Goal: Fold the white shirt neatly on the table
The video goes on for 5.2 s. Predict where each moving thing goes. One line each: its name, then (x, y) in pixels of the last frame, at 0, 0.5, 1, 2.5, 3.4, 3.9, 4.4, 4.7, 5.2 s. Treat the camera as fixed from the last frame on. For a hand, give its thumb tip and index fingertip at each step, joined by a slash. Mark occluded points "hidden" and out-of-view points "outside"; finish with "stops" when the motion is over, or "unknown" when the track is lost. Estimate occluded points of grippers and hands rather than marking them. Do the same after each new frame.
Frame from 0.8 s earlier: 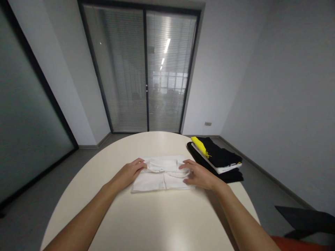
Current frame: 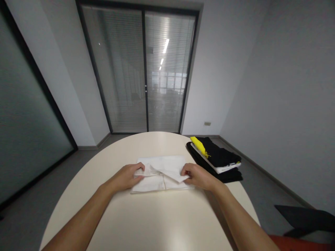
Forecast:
white shirt: (162, 174) (161, 173) (162, 173) (162, 176) (168, 196) (173, 203) (161, 189) (163, 184) (163, 176)
left hand: (142, 177)/(144, 171) (145, 192)/(147, 182) (143, 186)/(147, 183) (152, 188)/(158, 173) (164, 195)/(166, 187) (161, 194)/(167, 178) (154, 180)/(149, 178) (150, 175)/(143, 180) (156, 179)/(157, 166)
right hand: (187, 180)/(183, 177) (180, 189)/(180, 184) (187, 185)/(180, 182) (168, 180)/(164, 174) (172, 172)/(178, 169) (168, 181)/(163, 168) (159, 218)/(161, 188) (167, 217)/(163, 182) (166, 176)/(166, 168)

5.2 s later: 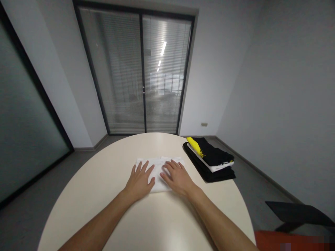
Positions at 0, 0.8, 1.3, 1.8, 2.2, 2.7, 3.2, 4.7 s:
left hand: (153, 178)/(154, 166) (154, 173)/(150, 163) (153, 173)/(150, 164) (157, 184)/(155, 169) (159, 185)/(155, 168) (160, 185)/(155, 168) (161, 186)/(155, 168) (149, 167)/(145, 159)
right hand: (162, 175)/(163, 168) (164, 171)/(170, 160) (154, 181)/(155, 168) (162, 177)/(165, 164) (161, 175)/(168, 164) (163, 175)/(169, 163) (164, 173)/(169, 162) (164, 170)/(170, 159)

